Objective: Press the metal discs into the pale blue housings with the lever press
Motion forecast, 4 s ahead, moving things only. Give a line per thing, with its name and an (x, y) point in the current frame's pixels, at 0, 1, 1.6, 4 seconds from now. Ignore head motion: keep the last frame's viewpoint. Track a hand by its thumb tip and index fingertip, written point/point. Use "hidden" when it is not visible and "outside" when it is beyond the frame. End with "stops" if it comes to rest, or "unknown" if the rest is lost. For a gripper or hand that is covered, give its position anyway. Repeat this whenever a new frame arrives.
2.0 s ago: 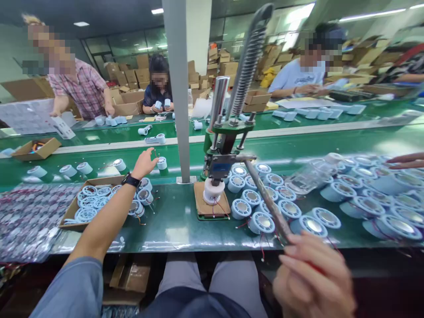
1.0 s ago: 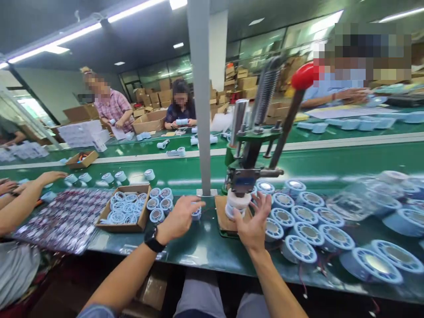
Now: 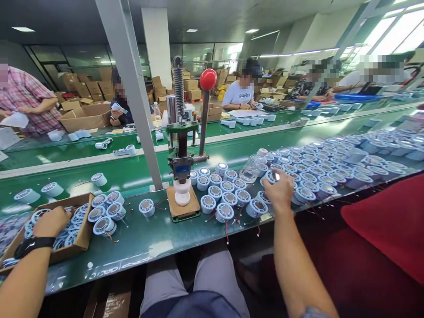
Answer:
press lever with red knob: (205, 110) (205, 110) (205, 110) (228, 164)
pale blue housing with metal disc: (146, 208) (148, 214) (160, 237) (164, 204)
pale blue housing with metal disc: hidden (93, 182) (93, 182) (127, 179)
pale blue plastic ring: hidden (144, 235) (162, 235) hidden
left hand: (68, 210)/(64, 216) (146, 243)/(142, 224) (162, 244)/(158, 219) (135, 177)/(134, 171)
right hand: (263, 180)/(269, 174) (155, 223)/(142, 214) (159, 240)/(165, 222) (243, 165)/(233, 152)

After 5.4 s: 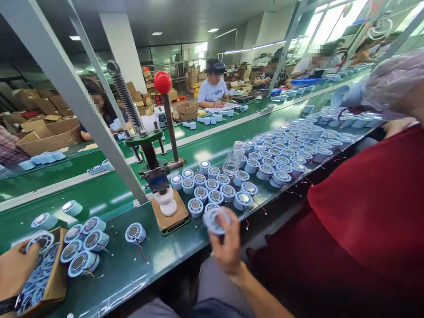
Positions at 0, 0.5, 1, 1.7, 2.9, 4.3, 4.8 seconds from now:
press lever with red knob: (168, 117) (168, 117) (168, 117) (168, 117) (168, 117) hidden (171, 127)
pale blue housing with metal disc: (217, 221) (260, 189) (249, 188) (249, 188) (249, 188) hidden hidden
pale blue housing with metal disc: (135, 233) (135, 233) (135, 233) (144, 244) (155, 255) (165, 210) (165, 210)
pale blue housing with metal disc: hidden hidden hidden (41, 218) (41, 218) (41, 218) (101, 198)
pale blue plastic ring: hidden hidden hidden (131, 267) (155, 251) hidden hidden
right hand: (212, 227)/(215, 212) (259, 190)/(255, 183) (257, 191)/(261, 180) (142, 251)/(136, 236) (161, 259)/(157, 235) unknown

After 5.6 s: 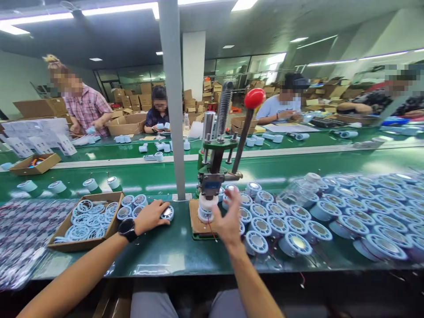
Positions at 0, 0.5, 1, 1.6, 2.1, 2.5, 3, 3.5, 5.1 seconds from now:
press lever with red knob: (246, 130) (246, 130) (246, 130) (246, 130) (246, 130) (246, 130) (246, 130) (246, 130) (263, 204)
pale blue housing with metal disc: (206, 212) (215, 214) (227, 205) (228, 212) stops
pale blue housing with metal disc: (167, 213) (165, 212) (162, 212) (157, 210) (162, 212) (188, 253) (189, 254) (184, 251) (207, 212)
pale blue housing with metal disc: (113, 183) (113, 183) (113, 183) (113, 183) (113, 183) (113, 183) (113, 183) (113, 183) (146, 181)
pale blue plastic ring: hidden hidden hidden hidden (112, 208) (128, 225) (170, 237) (183, 246) hidden
left hand: (169, 221)/(170, 206) (164, 214)/(167, 205) (158, 215)/(168, 209) (116, 206)/(120, 201) (113, 210)/(111, 210) (133, 217)/(137, 215) (173, 246)/(171, 226) (183, 256)/(181, 229) (151, 180)/(150, 173)
right hand: (216, 201)/(232, 183) (209, 212)/(220, 199) (225, 204)/(222, 198) (216, 223)/(213, 216) (165, 216)/(157, 209) (184, 260)/(181, 241) (185, 256)/(187, 235) (184, 251)/(191, 228) (283, 225)/(272, 220)

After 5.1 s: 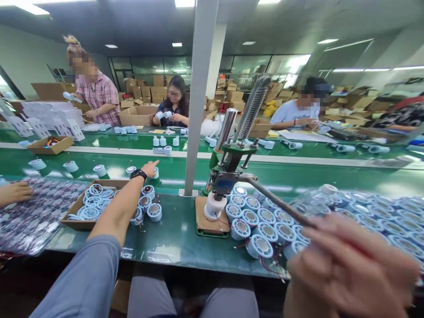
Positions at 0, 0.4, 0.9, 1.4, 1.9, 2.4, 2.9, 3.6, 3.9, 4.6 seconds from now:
press lever with red knob: (285, 208) (264, 140) (266, 129) (266, 129) (266, 129) (266, 129) (266, 129) (266, 129) (267, 130) (269, 130)
pale blue housing with metal disc: (213, 210) (213, 210) (211, 210) (191, 220) (187, 199) stops
pale blue housing with metal disc: (154, 172) (173, 199) (161, 210) (160, 211) (159, 206) (191, 240) (182, 238) (182, 236) (198, 210) (214, 205)
pale blue plastic ring: hidden hidden hidden hidden (159, 249) (164, 241) (181, 237) hidden hidden hidden
left hand: (159, 172)/(158, 165) (174, 197)/(172, 191) (163, 198)/(159, 192) (109, 194)/(106, 197) (153, 238)/(161, 233) (167, 250)/(167, 229) (179, 244)/(184, 221) (183, 244)/(183, 224) (201, 219)/(201, 203) (218, 208)/(213, 194)
right hand: (305, 231)/(294, 225) (275, 89)/(267, 95) (212, 209)/(242, 196) (188, 218)/(198, 206) (161, 211)/(154, 204) (202, 251)/(186, 247) (184, 248)/(185, 226) (206, 227)/(201, 207) unknown

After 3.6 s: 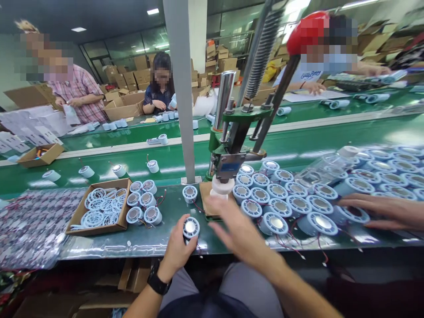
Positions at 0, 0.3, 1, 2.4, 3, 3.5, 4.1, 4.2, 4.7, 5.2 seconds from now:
press lever with red knob: (285, 81) (282, 85) (278, 91) (270, 103) (273, 98) (280, 82) stops
pale blue housing with metal disc: (191, 229) (203, 200) (219, 191) (219, 193) (175, 196) (178, 191) stops
pale blue housing with metal disc: (153, 166) (153, 166) (153, 166) (153, 166) (153, 166) (177, 163) (160, 189) (182, 218) (214, 230) (197, 231)
pale blue plastic ring: hidden hidden hidden hidden hidden hidden hidden (107, 191) (186, 231) (197, 228)
left hand: (193, 235)/(190, 215) (208, 208)/(205, 191) (225, 194)/(217, 179) (224, 198)/(216, 182) (176, 201)/(171, 186) (136, 205)/(141, 197) (109, 193)/(112, 190) (106, 188)/(109, 184) (181, 229)/(185, 218) (196, 238)/(183, 208)

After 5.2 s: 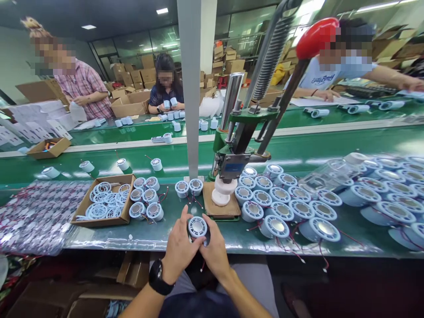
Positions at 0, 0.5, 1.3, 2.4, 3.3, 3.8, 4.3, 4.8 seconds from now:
press lever with red knob: (291, 84) (291, 84) (282, 99) (283, 103) (288, 89) stops
pale blue housing with metal disc: (197, 230) (197, 230) (209, 193) (219, 193) (200, 217) (193, 200) stops
pale blue housing with metal disc: (156, 164) (156, 164) (156, 164) (169, 161) (182, 223) (179, 215) (206, 235) (190, 229)
pale blue plastic ring: hidden hidden hidden hidden hidden (124, 189) (185, 226) (189, 227)
left hand: (196, 236)/(185, 206) (197, 237)/(186, 209) (219, 201)/(213, 184) (170, 167)/(169, 159) (118, 194)/(119, 195) (125, 196)/(126, 196) (183, 239)/(184, 231) (189, 238)/(188, 216)
right hand: (200, 234)/(202, 217) (200, 234)/(204, 214) (323, 13)/(315, 11) (335, 10)/(300, 34) (198, 212)/(203, 200) (183, 228)/(176, 219) (206, 242)/(200, 234) (196, 239)/(192, 215)

